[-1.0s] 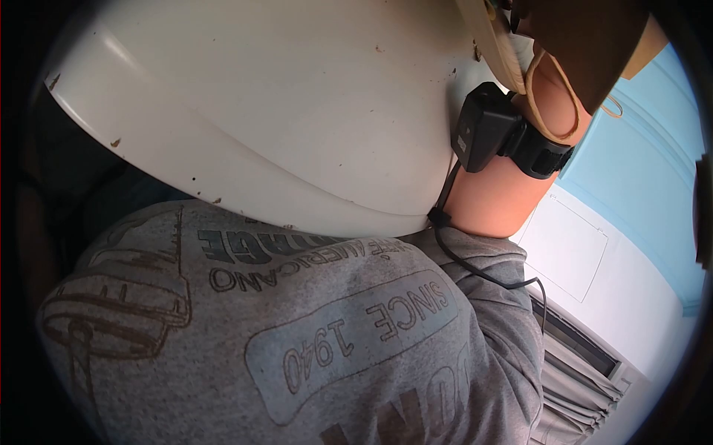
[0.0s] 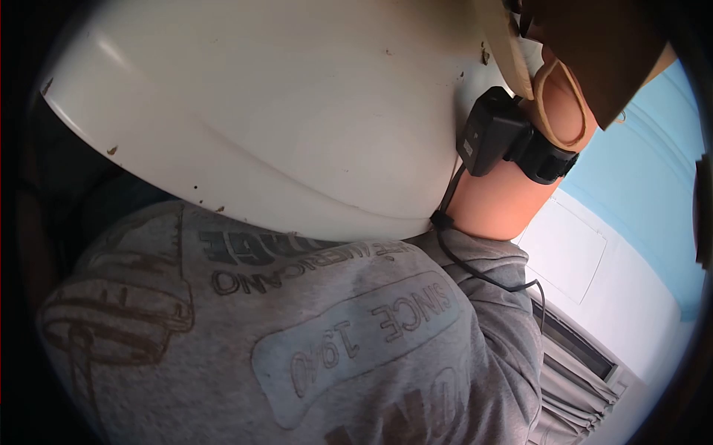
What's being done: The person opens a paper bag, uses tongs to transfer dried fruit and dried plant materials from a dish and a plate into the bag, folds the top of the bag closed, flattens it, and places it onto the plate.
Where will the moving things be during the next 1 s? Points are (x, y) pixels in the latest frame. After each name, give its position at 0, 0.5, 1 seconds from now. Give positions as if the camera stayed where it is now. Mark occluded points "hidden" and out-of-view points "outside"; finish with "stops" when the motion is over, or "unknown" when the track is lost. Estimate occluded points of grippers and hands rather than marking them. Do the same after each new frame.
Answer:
brown paper bag: hidden (640, 50) outside

